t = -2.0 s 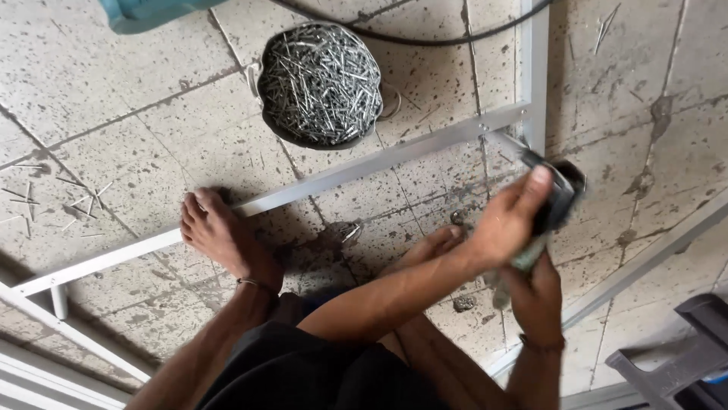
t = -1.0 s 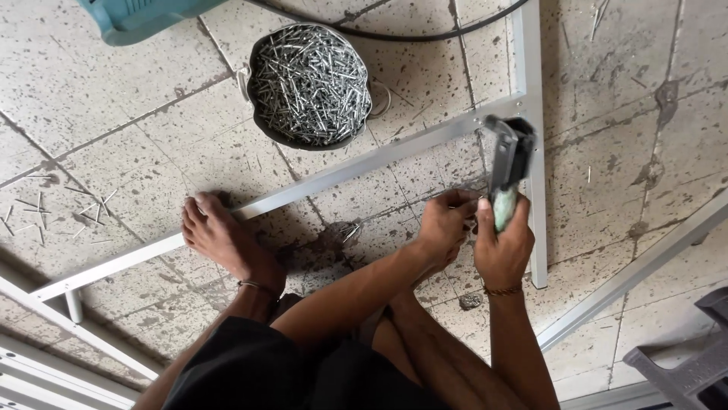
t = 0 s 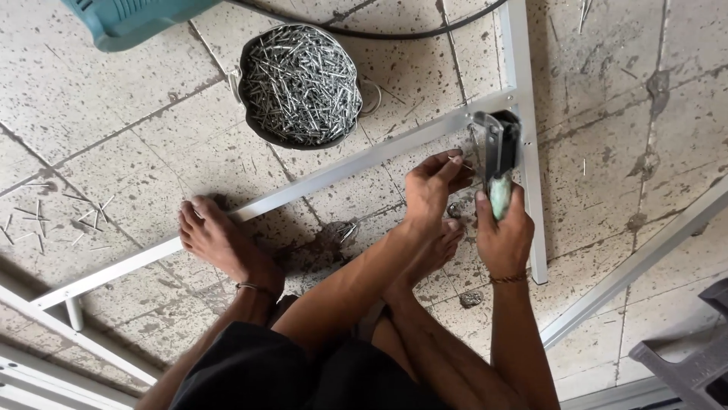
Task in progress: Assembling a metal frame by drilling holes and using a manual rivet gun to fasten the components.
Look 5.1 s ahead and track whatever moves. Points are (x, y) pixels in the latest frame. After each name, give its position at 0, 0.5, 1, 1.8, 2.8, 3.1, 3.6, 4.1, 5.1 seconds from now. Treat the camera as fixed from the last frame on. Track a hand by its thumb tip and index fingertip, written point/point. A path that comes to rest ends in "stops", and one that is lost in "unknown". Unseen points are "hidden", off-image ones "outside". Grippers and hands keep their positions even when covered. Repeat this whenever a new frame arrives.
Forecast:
black hand rivet gun with green handle: (499, 177) (492, 219) (500, 222) (541, 239) (539, 223) (537, 229) (527, 227) (523, 218) (539, 234)
small silver rivet: (460, 163) (474, 144) (490, 153) hidden hidden hidden hidden hidden hidden
left hand: (458, 161)/(458, 158) (458, 137)/(457, 135) (499, 150)/(488, 141) (568, 185)/(557, 189) (531, 159)/(536, 168) (584, 180)/(563, 193) (581, 182)/(553, 202) (581, 167)/(554, 192) (584, 180)/(551, 205)
right hand: (482, 195)/(492, 190) (479, 225)/(465, 219) (468, 233)/(473, 215) (512, 249)/(515, 236) (504, 237)/(514, 224) (514, 244)/(516, 230) (503, 248)/(501, 252) (504, 254)/(505, 238) (504, 264)/(506, 277)

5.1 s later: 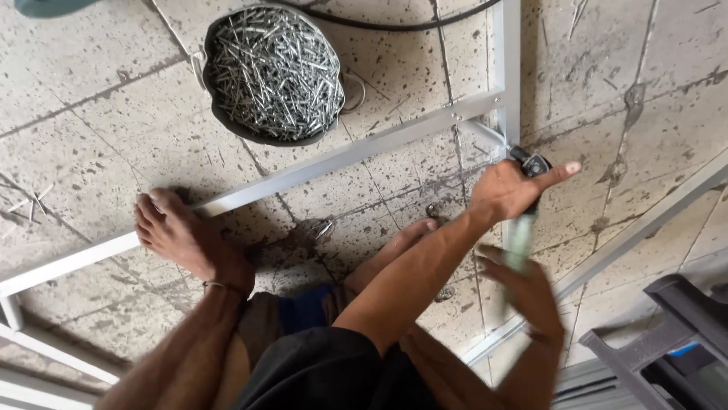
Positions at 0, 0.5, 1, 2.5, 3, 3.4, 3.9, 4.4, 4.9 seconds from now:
black hand rivet gun with green handle: (522, 222) (507, 205) (495, 208) (488, 226) (540, 255) (647, 285) (695, 275) (599, 229) (585, 225)
small silver rivet: hidden hidden hidden hidden hidden hidden hidden (605, 81) (637, 130)
left hand: (573, 166)/(535, 192) (566, 147)/(531, 171) (565, 144)/(532, 165) (543, 154)/(534, 174) (410, 102)/(430, 113) (294, 11)/outside (334, 29)/(333, 24) (594, 77)/(616, 61) (610, 131)/(649, 119)
right hand: (486, 253)/(487, 266) (469, 241)/(468, 225) (453, 231)/(452, 233) (462, 251)/(463, 247) (510, 329)/(500, 302) (710, 284)/outside outside/(727, 214) (582, 239)/(563, 221) (572, 232)/(550, 219)

